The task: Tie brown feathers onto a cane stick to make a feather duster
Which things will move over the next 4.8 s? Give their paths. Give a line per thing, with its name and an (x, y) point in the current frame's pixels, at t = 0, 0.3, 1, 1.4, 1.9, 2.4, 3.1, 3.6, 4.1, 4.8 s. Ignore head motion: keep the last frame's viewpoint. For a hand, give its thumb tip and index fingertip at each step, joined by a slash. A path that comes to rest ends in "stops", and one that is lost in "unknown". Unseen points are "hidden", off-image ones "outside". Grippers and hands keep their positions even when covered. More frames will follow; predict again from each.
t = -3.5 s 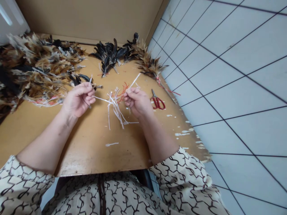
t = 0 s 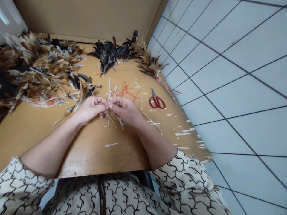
left hand: (107, 109)/(108, 108) (107, 108)/(108, 107) (106, 108)/(107, 106) (107, 108)/(108, 106) (108, 109)/(108, 107) (108, 105)/(105, 104) (112, 106)/(108, 104) (111, 107)/(109, 106) (111, 108)/(108, 108) (110, 101)/(106, 99)

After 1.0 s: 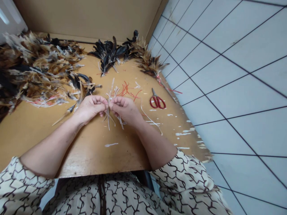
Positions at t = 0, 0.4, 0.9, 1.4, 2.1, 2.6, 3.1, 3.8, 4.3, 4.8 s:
white tie strings: (109, 105) (109, 105) (109, 107) (108, 106) (109, 106) (109, 106) (110, 107) (107, 106) (106, 99) (134, 99)
left hand: (106, 108)/(108, 106) (107, 108)/(108, 106) (109, 109)/(108, 107) (108, 105)/(105, 104) (113, 106)/(108, 104) (111, 107)/(109, 106) (111, 108)/(109, 108) (110, 101)/(106, 99) (109, 95)/(105, 95) (106, 113)/(105, 115)
right hand: (109, 104)/(110, 107) (109, 104)/(110, 107) (108, 106)/(110, 107) (109, 104)/(111, 106) (109, 105)/(111, 108) (109, 106)/(111, 108) (111, 107)/(111, 107) (106, 107)/(107, 111) (107, 107)/(107, 113) (136, 95)/(139, 94)

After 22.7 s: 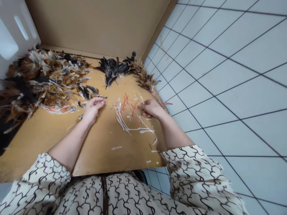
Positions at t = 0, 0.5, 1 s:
white tie strings: (119, 109) (120, 107) (122, 103)
left hand: (106, 102)/(102, 100) (111, 104)/(108, 102) (115, 106)/(112, 105)
right hand: (137, 108)/(140, 108) (121, 110)/(124, 114) (120, 103)/(122, 106)

